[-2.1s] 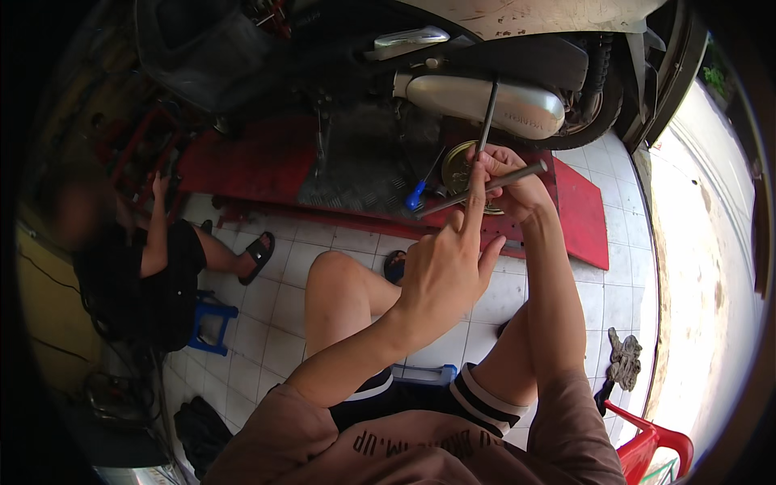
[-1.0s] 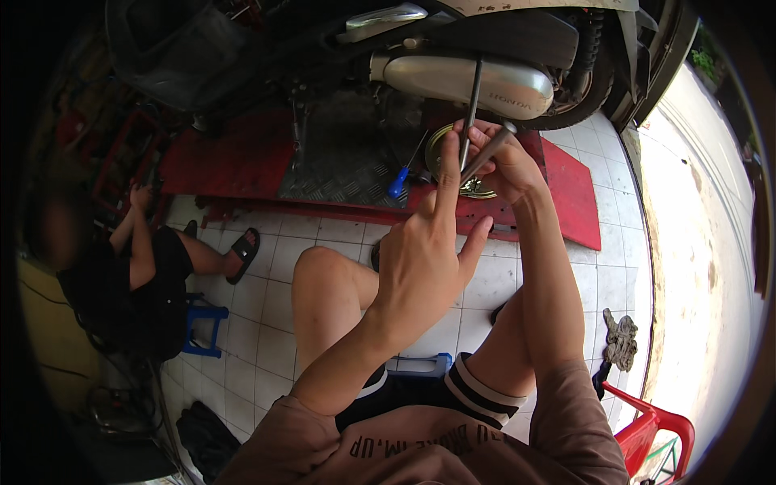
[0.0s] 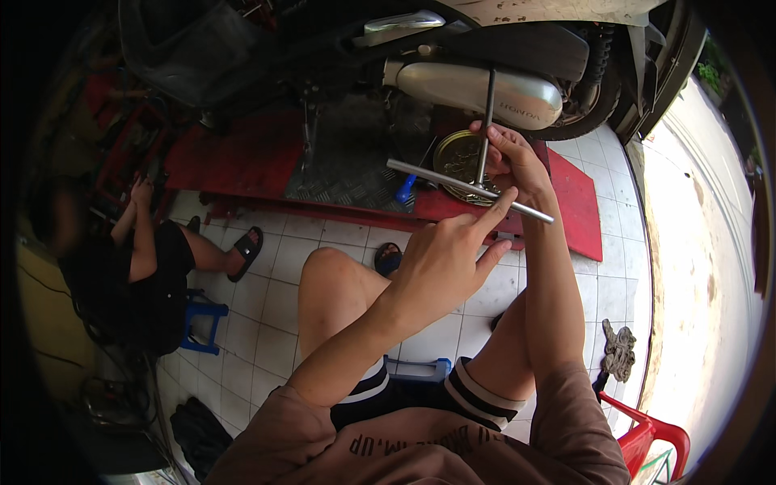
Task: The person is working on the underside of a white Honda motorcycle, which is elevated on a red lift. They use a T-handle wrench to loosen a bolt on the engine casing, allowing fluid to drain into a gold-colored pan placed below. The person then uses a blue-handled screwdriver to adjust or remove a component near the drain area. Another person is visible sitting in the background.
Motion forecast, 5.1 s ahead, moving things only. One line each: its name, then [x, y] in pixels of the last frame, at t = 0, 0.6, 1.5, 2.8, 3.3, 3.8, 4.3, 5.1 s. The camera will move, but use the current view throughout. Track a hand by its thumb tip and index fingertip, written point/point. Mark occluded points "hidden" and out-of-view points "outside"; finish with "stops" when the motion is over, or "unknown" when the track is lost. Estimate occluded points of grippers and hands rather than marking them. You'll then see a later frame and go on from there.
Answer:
steel T-handle wrench: [484, 153] [484, 156] [476, 101] [490, 162] [500, 154] [531, 149] [504, 141] [506, 139]
left hand: [507, 251]/[499, 181] [517, 245]/[509, 230] [488, 184]/[500, 215] [465, 247]/[444, 247] [486, 229]/[469, 237] [495, 206]/[500, 207] [450, 158]/[459, 215] [469, 156]/[469, 198]
right hand: [491, 127]/[473, 130] [496, 123]/[481, 127] [456, 112]/[497, 139] [561, 253]/[550, 239] [591, 230]/[560, 235] [625, 186]/[595, 219] [584, 198]/[584, 197] [545, 223]/[554, 226]

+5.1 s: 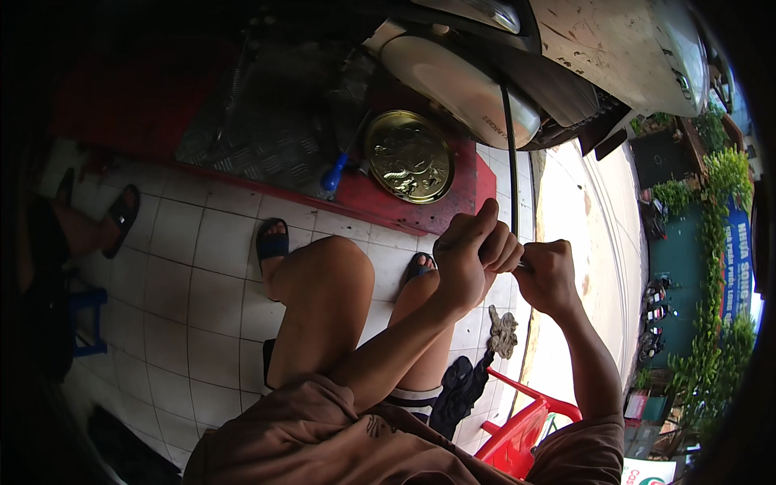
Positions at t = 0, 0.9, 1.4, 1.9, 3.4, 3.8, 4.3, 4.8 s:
steel T-handle wrench: [513, 182] [521, 175] [513, 189] [510, 191] [517, 245] [505, 237] [459, 233] [457, 225]
small metal bolt: hidden hidden hidden hidden hidden [403, 185] [410, 124] [412, 116]
left hand: [488, 202]/[477, 248] [467, 196]/[472, 241] [388, 186]/[448, 247] [414, 162]/[460, 234] [396, 193]/[404, 191] [395, 185]/[404, 185] [414, 114]/[414, 112] [412, 112]/[411, 109]
right hand: [512, 263]/[522, 269] [516, 249]/[527, 259] [503, 272]/[517, 277] [493, 269]/[503, 270] [513, 226]/[503, 216] [499, 226]/[488, 215] [468, 240]/[453, 236] [465, 234]/[449, 230]

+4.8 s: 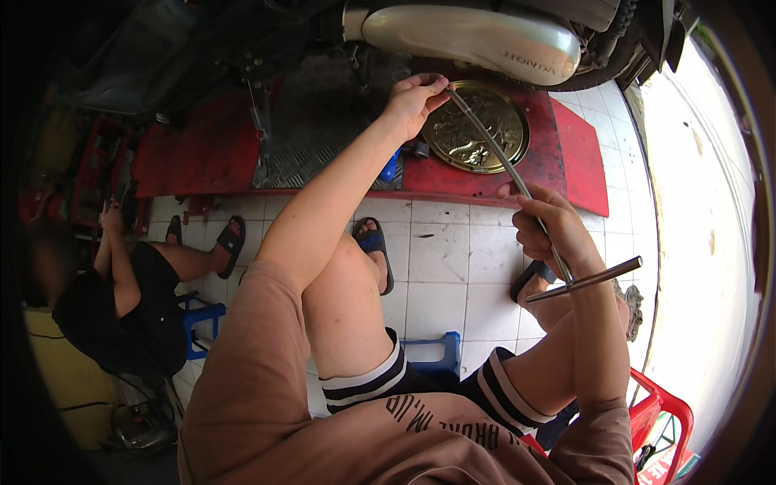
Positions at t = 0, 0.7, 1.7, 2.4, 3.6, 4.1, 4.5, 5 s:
steel T-handle wrench: [521, 189] [489, 133] [476, 115] [439, 134] [389, 114] [392, 118] [389, 119] [383, 119]
small metal bolt: [445, 85] outside outside hidden hidden hidden hidden hidden
left hand: [442, 81]/[441, 79] [446, 9]/outside [449, 10]/outside [322, 192]/[344, 193] [415, 259]/[360, 188] [427, 279]/[384, 190] [459, 257]/[406, 160] [428, 247]/[382, 185]
right hand: [521, 197]/[502, 196] [477, 147]/[461, 142] [455, 115]/[441, 114] [429, 45]/[413, 55] [382, 126]/[369, 128] [396, 114]/[374, 111] [396, 111]/[372, 109] [391, 102]/[366, 99]

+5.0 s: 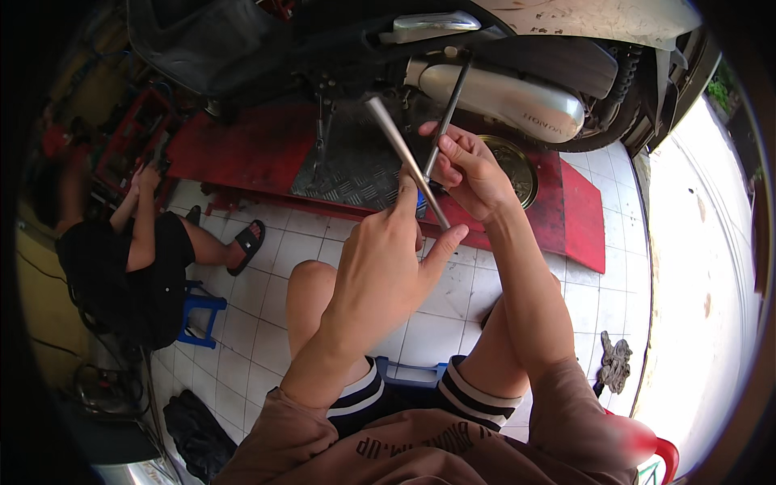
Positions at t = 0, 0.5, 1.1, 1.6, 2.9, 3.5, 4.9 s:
steel T-handle wrench: [436, 143] [440, 140] [436, 142] [426, 144] [417, 130] [444, 132] [460, 125]
left hand: [456, 229]/[428, 187] [441, 233]/[420, 172] [453, 188]/[455, 182] [448, 173]/[421, 148] [443, 184]/[465, 199] [467, 172]/[458, 217] [477, 213]/[464, 242]
right hand: [442, 134]/[423, 129] [445, 131]/[428, 129] [443, 127]/[422, 125] [419, 118]/[427, 126] [343, 90]/[392, 120] [500, 58]/[500, 113] [521, 118]/[517, 192]

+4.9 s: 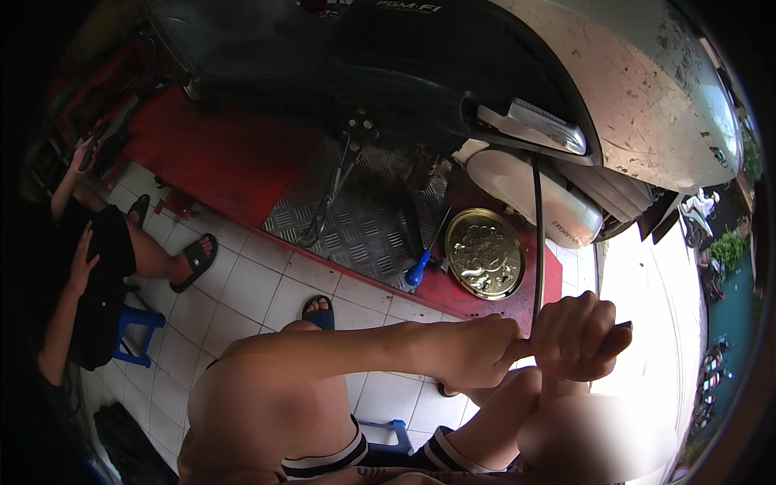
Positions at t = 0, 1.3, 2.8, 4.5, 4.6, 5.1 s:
steel T-handle wrench: [540, 261] [529, 324] [521, 288] [471, 268] [466, 265] [460, 249]
small metal bolt: hidden hidden [464, 217] [479, 136] [479, 133] hidden
left hand: [525, 345]/[498, 362] [473, 312]/[465, 306] [463, 211]/[463, 211] [477, 142]/[480, 135] [479, 139]/[481, 135] [466, 153]/[471, 153]
right hand: [640, 332]/[587, 356] [537, 336]/[535, 343] [544, 320]/[540, 327] [478, 285]/[470, 312] [474, 281]/[465, 305] [470, 256]/[455, 281]

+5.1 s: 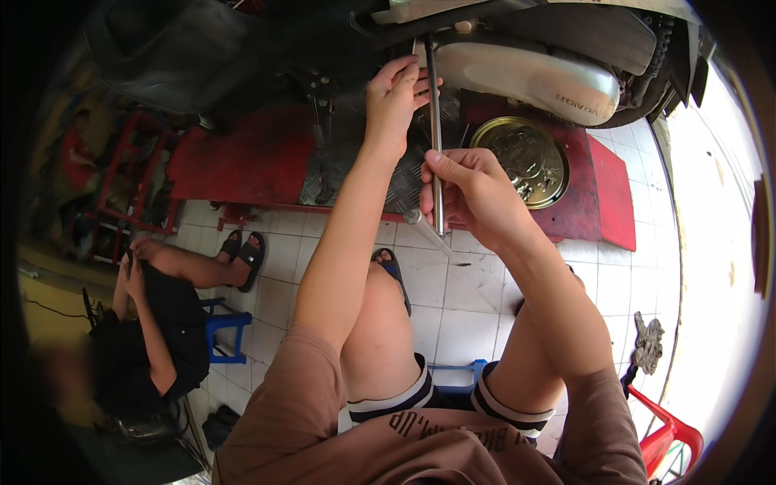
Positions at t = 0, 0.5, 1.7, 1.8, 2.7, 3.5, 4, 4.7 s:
steel T-handle wrench: [436, 152] [372, 150] [403, 141] [394, 145] [400, 137] [416, 137] [415, 138] [376, 139]
left hand: [413, 62]/[424, 60] [403, 273]/[381, 221] [431, 270]/[401, 190] [430, 259]/[376, 196] [454, 243]/[394, 181] [450, 246]/[390, 161] [479, 281]/[468, 225] [388, 181]/[345, 133]
right hand: [431, 151]/[426, 182] [380, 123]/[360, 143] [416, 90]/[392, 103] [410, 96]/[387, 108] [418, 84]/[395, 95] [428, 77]/[402, 89] [426, 81]/[401, 92] [412, 97]/[418, 129]

